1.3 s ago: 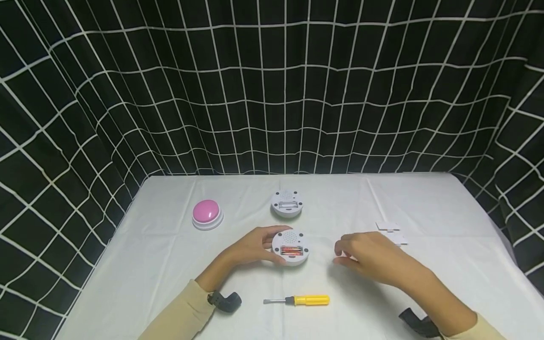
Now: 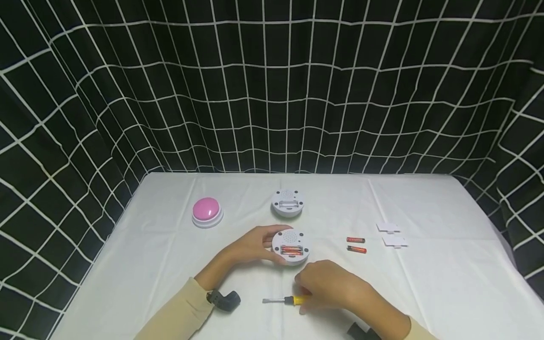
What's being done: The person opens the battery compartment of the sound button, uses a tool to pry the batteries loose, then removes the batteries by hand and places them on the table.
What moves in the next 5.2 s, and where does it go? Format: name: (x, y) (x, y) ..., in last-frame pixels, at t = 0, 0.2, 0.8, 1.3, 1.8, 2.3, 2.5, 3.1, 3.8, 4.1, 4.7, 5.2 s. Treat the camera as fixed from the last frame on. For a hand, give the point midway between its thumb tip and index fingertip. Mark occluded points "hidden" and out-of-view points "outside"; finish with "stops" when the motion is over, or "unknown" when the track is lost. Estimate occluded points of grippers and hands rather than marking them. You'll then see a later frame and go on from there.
yellow-handled screwdriver: (298, 300) (297, 300) (304, 263) (321, 242) stops
right hand: (314, 292) (314, 291) (320, 263) (334, 241) (334, 234) stops

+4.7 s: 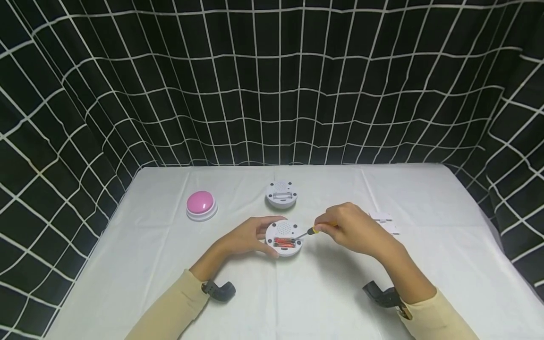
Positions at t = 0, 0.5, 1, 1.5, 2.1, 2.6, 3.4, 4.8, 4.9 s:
yellow-handled screwdriver: (315, 230) (317, 229) (317, 229) (316, 229) (317, 229) (317, 228) (316, 231) (305, 236) (306, 236)

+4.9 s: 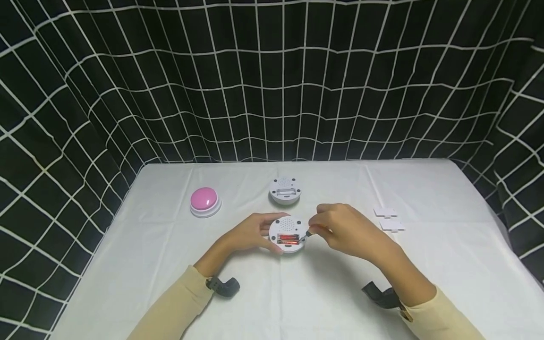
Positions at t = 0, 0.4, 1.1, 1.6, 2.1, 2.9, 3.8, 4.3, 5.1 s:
yellow-handled screwdriver: (310, 232) (318, 232) (321, 232) (321, 231) (324, 229) (291, 268) (292, 287) (293, 289) (297, 289)
right hand: (322, 228) (326, 225) (330, 226) (330, 226) (331, 224) (303, 258) (307, 279) (308, 278) (306, 226)

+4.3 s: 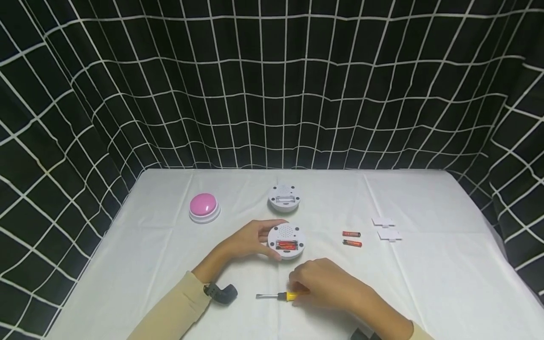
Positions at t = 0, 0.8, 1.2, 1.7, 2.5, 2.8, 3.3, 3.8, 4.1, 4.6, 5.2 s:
red battery: (287, 243) (287, 243) (287, 243) (288, 242) (287, 243) (289, 243) (297, 238) (324, 240) (338, 242) (354, 246) (355, 250)
right hand: (306, 286) (305, 232) (307, 234) (307, 236) (307, 238) (308, 237) (316, 233) (339, 235) (353, 237) (366, 241) (366, 243)

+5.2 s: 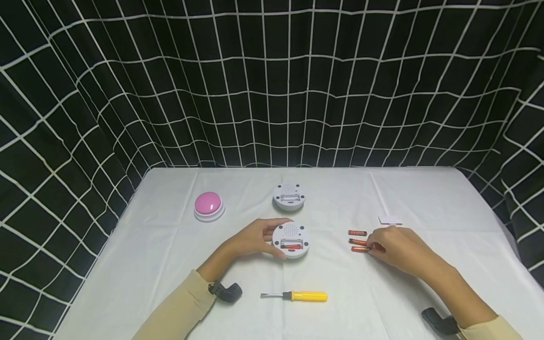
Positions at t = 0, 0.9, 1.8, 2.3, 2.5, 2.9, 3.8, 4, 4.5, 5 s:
red battery: (292, 246) (292, 246) (292, 246) (291, 245) (291, 245) (291, 245) (301, 240) (311, 240) (331, 245) (347, 251)
right hand: (373, 242) (372, 235) (326, 233) (308, 238) (307, 238) (307, 237) (317, 235) (326, 236) (344, 239) (359, 246)

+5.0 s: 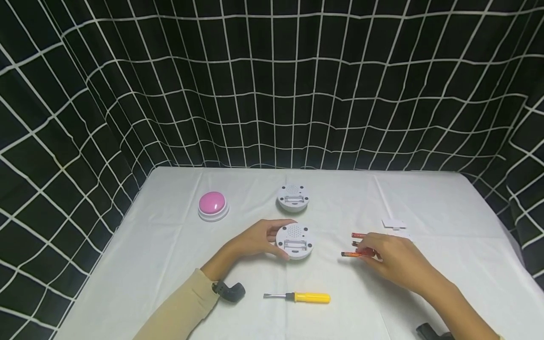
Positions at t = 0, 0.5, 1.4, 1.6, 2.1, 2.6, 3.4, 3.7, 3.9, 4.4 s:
red battery: (351, 254) (363, 258) (366, 261) (367, 262) (368, 262) (363, 263) hidden hidden hidden hidden
right hand: (364, 249) (376, 251) (378, 254) (377, 255) (378, 256) (366, 251) (329, 235) (323, 234) (321, 236) (321, 241)

